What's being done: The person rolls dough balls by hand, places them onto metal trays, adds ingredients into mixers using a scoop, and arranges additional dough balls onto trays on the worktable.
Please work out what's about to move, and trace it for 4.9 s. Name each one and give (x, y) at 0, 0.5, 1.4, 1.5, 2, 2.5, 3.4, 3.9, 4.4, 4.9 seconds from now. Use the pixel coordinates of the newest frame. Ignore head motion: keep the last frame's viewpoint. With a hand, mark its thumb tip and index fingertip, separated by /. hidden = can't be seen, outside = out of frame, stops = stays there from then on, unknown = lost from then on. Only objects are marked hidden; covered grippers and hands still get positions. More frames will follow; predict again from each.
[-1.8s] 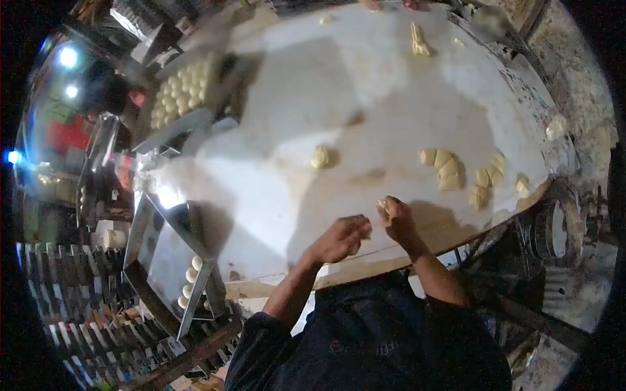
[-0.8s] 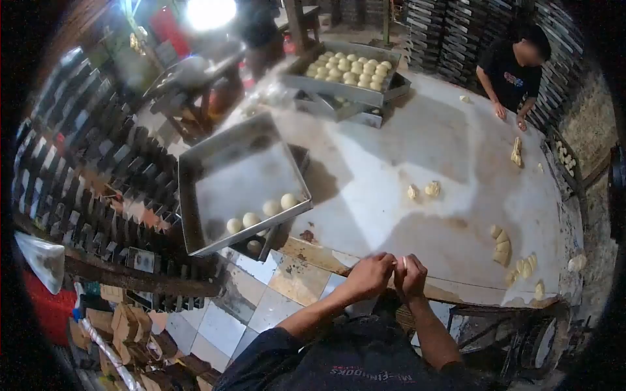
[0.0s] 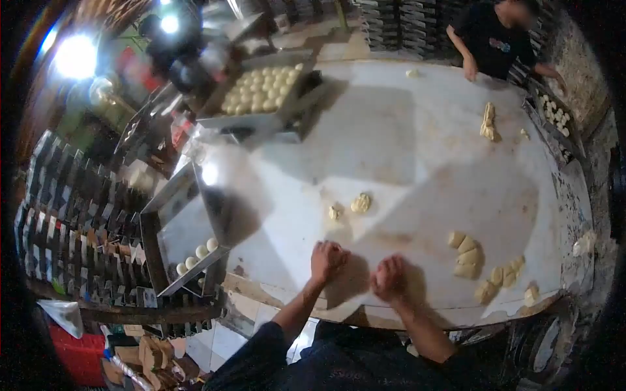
round dough ball: hidden hidden (308, 259) (226, 269) hidden hidden (174, 278) stops
left hand: (340, 257)/(335, 251) (329, 255)/(327, 247) (179, 282)/(175, 267) (167, 280)/(164, 268) (178, 273)/(170, 256) (458, 256)/(471, 234) (300, 285)/(296, 274) (301, 276)/(296, 270) (330, 283)/(332, 277) (327, 274)/(331, 262)
right hand: (378, 277)/(384, 272) (394, 261)/(395, 257) (287, 262)/(287, 259) (200, 272)/(199, 263) (229, 269)/(230, 268) (458, 290)/(460, 293) (320, 291)/(324, 281) (411, 291)/(418, 290) (391, 300)/(393, 291) (373, 248)/(378, 245)

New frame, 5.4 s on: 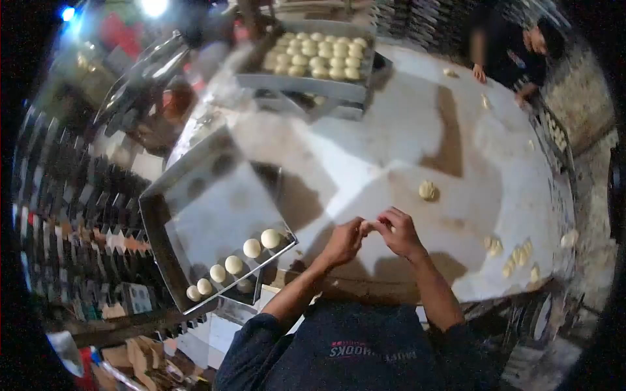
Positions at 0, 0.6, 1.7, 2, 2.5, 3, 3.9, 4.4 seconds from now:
round dough ball: hidden (460, 260) hidden hidden hidden (243, 230) stops
round dough ball: hidden (462, 242) (460, 246) (460, 248) (256, 220) stops
round dough ball: hidden hidden hidden hidden hidden hidden (460, 266) (388, 253)
round dough ball: hidden hidden hidden hidden hidden hidden (486, 266) (474, 274)
small dough scrap: (369, 226) hidden (398, 210) stops
left hand: (369, 227)/(367, 224) (462, 259)/(455, 261) (377, 224)/(375, 218) (358, 272)/(364, 255) (246, 233)/(240, 217) (449, 253)/(454, 230) (465, 275)/(467, 264) (396, 250)/(392, 241)
right hand: (379, 224)/(378, 221) (466, 238)/(468, 242) (452, 226)/(454, 223) (452, 246)/(454, 247) (253, 231)/(249, 221) (446, 274)/(450, 271) (482, 268)/(491, 260) (474, 269)/(479, 267)

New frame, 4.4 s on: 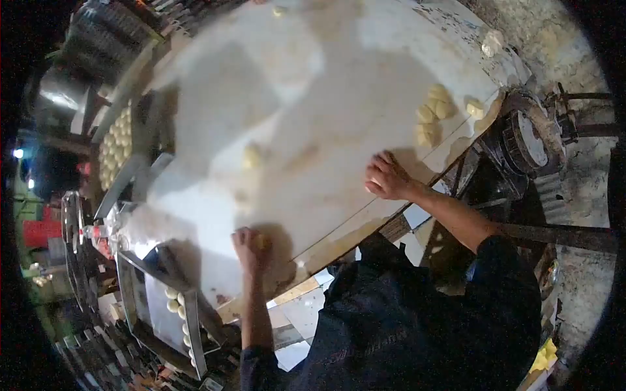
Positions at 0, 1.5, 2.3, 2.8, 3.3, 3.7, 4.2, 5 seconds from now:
round dough ball: (260, 241) (246, 269) hidden hidden hidden hidden (175, 319) (175, 319)
round dough ball: (372, 185) (340, 169) hidden hidden hidden hidden (170, 327) (170, 327)
left hand: (265, 232)/(255, 229) (242, 292)/(234, 276) (161, 294)/(149, 292) (375, 160)/(364, 143) (272, 206)/(274, 207) (280, 200)/(272, 192) (240, 206)/(228, 194) (287, 204)/(290, 206)
right hand: (365, 181)/(371, 173) (323, 169)/(327, 169) (264, 240)/(263, 236) (397, 140)/(408, 133) (382, 121)/(382, 123) (344, 151)/(345, 144) (331, 137)/(338, 133) (297, 181)/(301, 174)

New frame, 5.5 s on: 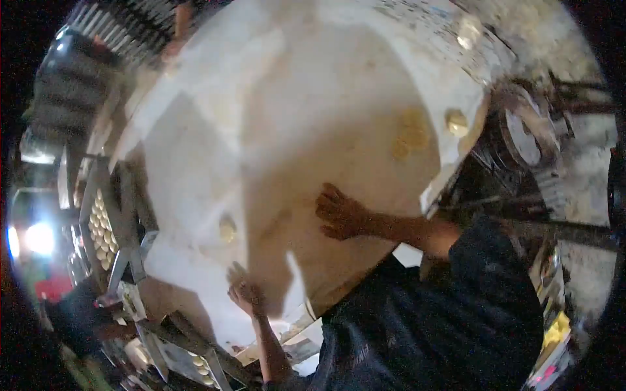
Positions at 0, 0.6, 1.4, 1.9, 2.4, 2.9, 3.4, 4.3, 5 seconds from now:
round dough ball: hidden hidden hidden hidden hidden (409, 149) (329, 319) hidden hidden
cut dough piece: hidden hidden hidden hidden (402, 139) (328, 187) stops
left hand: (253, 282)/(246, 278) (244, 268)/(240, 263) outside/(211, 390) (239, 331)/(218, 321) (418, 153)/(410, 123) (345, 201)/(336, 178) (313, 302)/(324, 293) (250, 283)/(237, 281) (270, 283)/(264, 282)
right hand: (323, 228)/(321, 215) (291, 209)/(292, 206) outside (252, 285)/(252, 284) (429, 150)/(437, 144) (406, 142)/(410, 142) (325, 321)/(327, 309) (321, 252)/(319, 238) (311, 253)/(308, 248)

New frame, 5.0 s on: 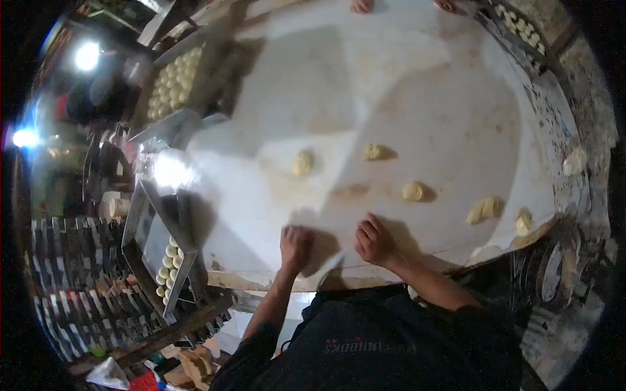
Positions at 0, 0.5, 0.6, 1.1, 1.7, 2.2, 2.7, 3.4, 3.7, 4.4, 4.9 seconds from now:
round dough ball: hidden hidden hidden hidden hidden hidden (303, 220) hidden hidden hidden (154, 256)
round dough ball: hidden hidden hidden hidden (490, 211) (455, 213) (418, 181) hidden hidden (348, 211) (175, 232)
left hand: (303, 234)/(300, 230) (295, 243)/(292, 229) (272, 263)/(267, 245) (170, 238)/(163, 230) (281, 209)/(279, 197) (443, 227)/(444, 191) (304, 216)/(308, 225) (307, 223)/(301, 219) (273, 221)/(266, 216) (280, 225)/(280, 217) (159, 263)/(152, 254)
right hand: (361, 235)/(361, 230) (352, 222)/(355, 219) (367, 221)/(368, 218) (155, 238)/(151, 234) (466, 216)/(466, 214) (469, 218)/(469, 205) (431, 173)/(424, 164) (347, 242)/(348, 233) (356, 213)/(358, 206) (334, 206)/(342, 203) (171, 238)/(171, 229)

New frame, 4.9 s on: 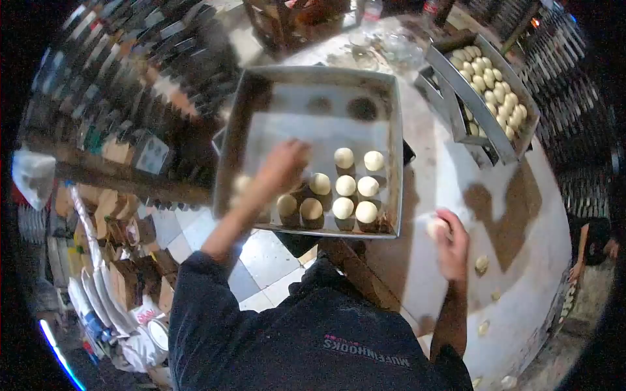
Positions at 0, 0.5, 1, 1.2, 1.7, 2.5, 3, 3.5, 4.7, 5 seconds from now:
round dough ball: (437, 228) (286, 156) (273, 199) hidden hidden hidden hidden hidden hidden hidden
left hand: (306, 170)/(312, 151) (294, 162)/(283, 123) (306, 320)/(301, 308) (271, 341)/(260, 335) (234, 375)/(232, 372) (216, 385)/(220, 384) outside outside (153, 382)/(154, 381) (149, 380)/(151, 379)
right hand: (437, 232)/(437, 219) (389, 226)/(391, 217) (351, 313)/(354, 313) (267, 353)/(266, 348) (243, 304)/(246, 302) (145, 359)/(146, 358) (152, 343)/(153, 343) (127, 350)/(127, 347) unknown

